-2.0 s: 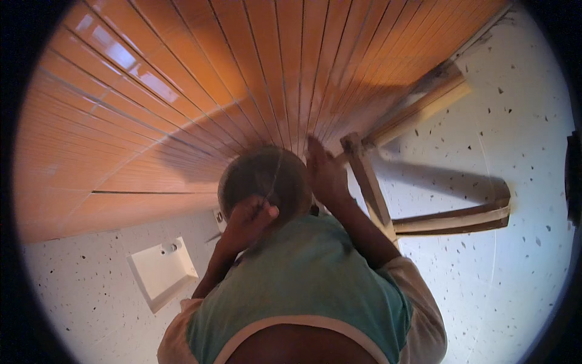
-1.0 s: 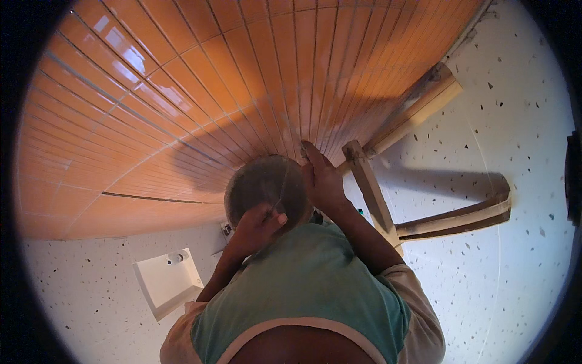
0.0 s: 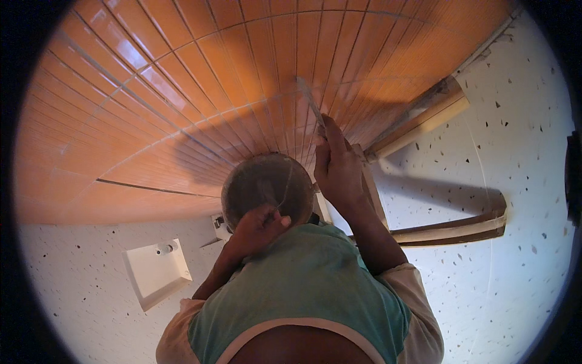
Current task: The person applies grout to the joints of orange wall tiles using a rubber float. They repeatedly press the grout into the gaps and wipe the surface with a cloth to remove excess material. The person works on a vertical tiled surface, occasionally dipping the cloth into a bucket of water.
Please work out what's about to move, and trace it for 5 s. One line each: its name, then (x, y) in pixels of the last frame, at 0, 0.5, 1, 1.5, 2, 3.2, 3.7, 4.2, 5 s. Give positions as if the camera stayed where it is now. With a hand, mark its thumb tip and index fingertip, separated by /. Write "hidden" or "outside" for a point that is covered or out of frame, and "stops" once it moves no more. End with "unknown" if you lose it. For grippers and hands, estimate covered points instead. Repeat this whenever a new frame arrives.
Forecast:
gray plastic bucket: (267, 194) (267, 194) (268, 192) (269, 192) (265, 196) (287, 195) (315, 190) (411, 198) (412, 194)
green-handled putty knife: (317, 115) (316, 130) (327, 121) (326, 119) (337, 123) (260, 207) (285, 202) (421, 199) (437, 180)
left hand: (284, 220)/(275, 223) (286, 219)/(274, 220) (284, 219)/(272, 221) (284, 219)/(274, 223) (289, 222)/(275, 223) (263, 192)/(264, 201) (291, 178)/(290, 183) (441, 186)/(425, 204) (450, 170)/(437, 182)
right hand: (321, 145)/(325, 119) (320, 157)/(325, 129) (328, 150)/(334, 125) (327, 148)/(332, 121) (338, 148)/(342, 125) (258, 213)/(257, 204) (284, 197)/(283, 189) (387, 188)/(389, 177) (402, 190)/(403, 174)

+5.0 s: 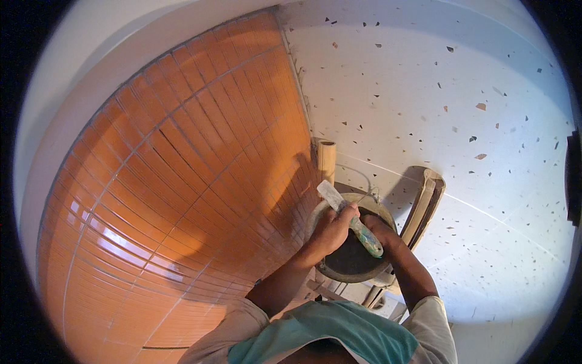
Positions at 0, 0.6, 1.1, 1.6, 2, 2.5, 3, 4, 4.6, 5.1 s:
green-handled putty knife: (350, 218) (336, 209) (322, 203) (301, 201) (312, 194) (299, 206) (310, 213) (344, 262) stops
dark gray cloth: hidden hidden (356, 212) (345, 207) (351, 203) (360, 208) (368, 206) (345, 208) (283, 141) (168, 71)
left hand: (351, 205)/(354, 219) (335, 195)/(340, 201) (318, 191)/(327, 189) (294, 181)/(306, 178) (301, 172)/(314, 171) (290, 193)/(304, 192) (311, 190)/(324, 208) (341, 223)/(330, 198) (281, 166)/(285, 150) (196, 107)/(194, 92)
right hand: (356, 237)/(350, 226) (352, 249)/(350, 234) (344, 235)/(346, 228) (333, 224)/(337, 212) (337, 217)/(342, 207) (350, 210)/(357, 218) (359, 202)/(366, 209) (368, 196)/(354, 192) (467, 232)/(467, 217) (462, 215)/(462, 208)

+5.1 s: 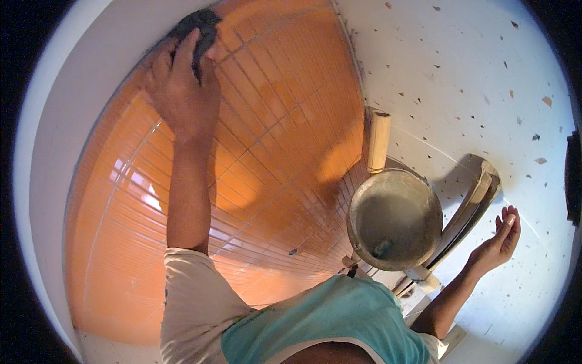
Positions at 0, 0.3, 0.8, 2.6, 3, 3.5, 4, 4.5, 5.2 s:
dark gray cloth: (196, 35) (185, 55) (155, 101) (68, 272) (93, 268) (76, 278) (75, 279) (89, 275) (78, 267)
left hand: (230, 68)/(228, 54) (203, 97)/(198, 77) (167, 128)/(153, 112) (79, 271)/(74, 273) (100, 274)/(96, 273) (87, 278)/(82, 279) (87, 276)/(84, 275) (95, 271)/(89, 269) (93, 263)/(85, 260)
right hand: (512, 218)/(512, 210) (491, 186)/(504, 180) (480, 172)/(498, 168) unknown

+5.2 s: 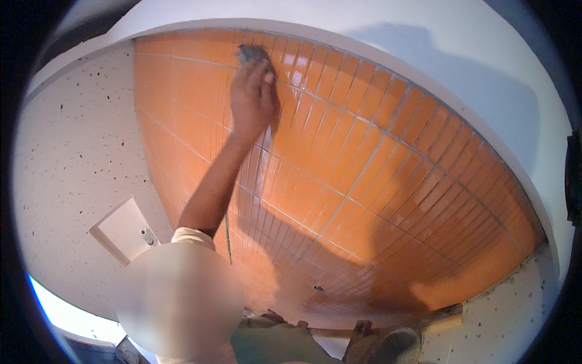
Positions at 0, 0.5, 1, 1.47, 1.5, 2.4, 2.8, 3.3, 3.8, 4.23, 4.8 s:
dark gray cloth: (255, 59) (330, 84) (361, 136) (382, 161) (385, 177) (401, 223) (425, 213) (433, 237) (459, 231) (477, 251) (508, 243)
left hand: (270, 86)/(270, 73) (343, 129)/(347, 108) (368, 163)/(372, 142) (379, 193)/(391, 176) (379, 195)/(392, 180) (395, 238)/(409, 221) (412, 234)/(429, 219) (422, 247)/(438, 234) (450, 236)/(467, 225) (468, 257)/(482, 251) (490, 259)/(505, 255)

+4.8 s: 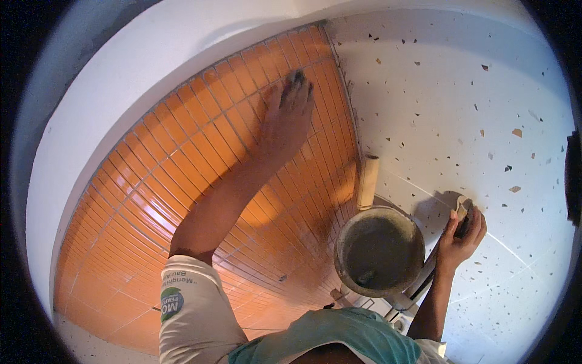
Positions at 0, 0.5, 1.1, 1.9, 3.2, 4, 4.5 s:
dark gray cloth: (296, 83) (269, 88) (269, 48) (295, 39) (344, 52) (343, 55) (351, 48)
left hand: (302, 113)/(309, 90) (271, 114)/(282, 94) (276, 72)/(283, 48) (300, 62)/(305, 39) (356, 74)/(348, 55) (356, 72)/(349, 55) (350, 57)/(345, 38)

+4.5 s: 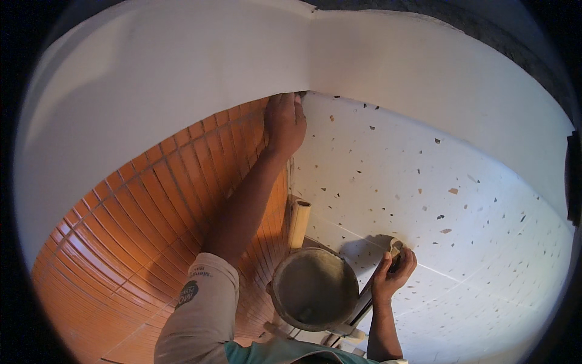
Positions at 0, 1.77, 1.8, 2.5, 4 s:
green-handled putty knife: (306, 314) hidden hidden (357, 273) (282, 121)
dark gray cloth: (298, 96) (241, 237) (241, 236) (203, 253) (172, 261)
left hand: (296, 105)/(295, 85) (235, 245)/(236, 232) (235, 244)/(236, 231) (188, 261)/(184, 246) (161, 273)/(149, 254)
right hand: (389, 254)/(406, 248) (295, 311)/(309, 311) (296, 309)/(309, 310) (366, 288)/(366, 279) (277, 124)/(281, 127)

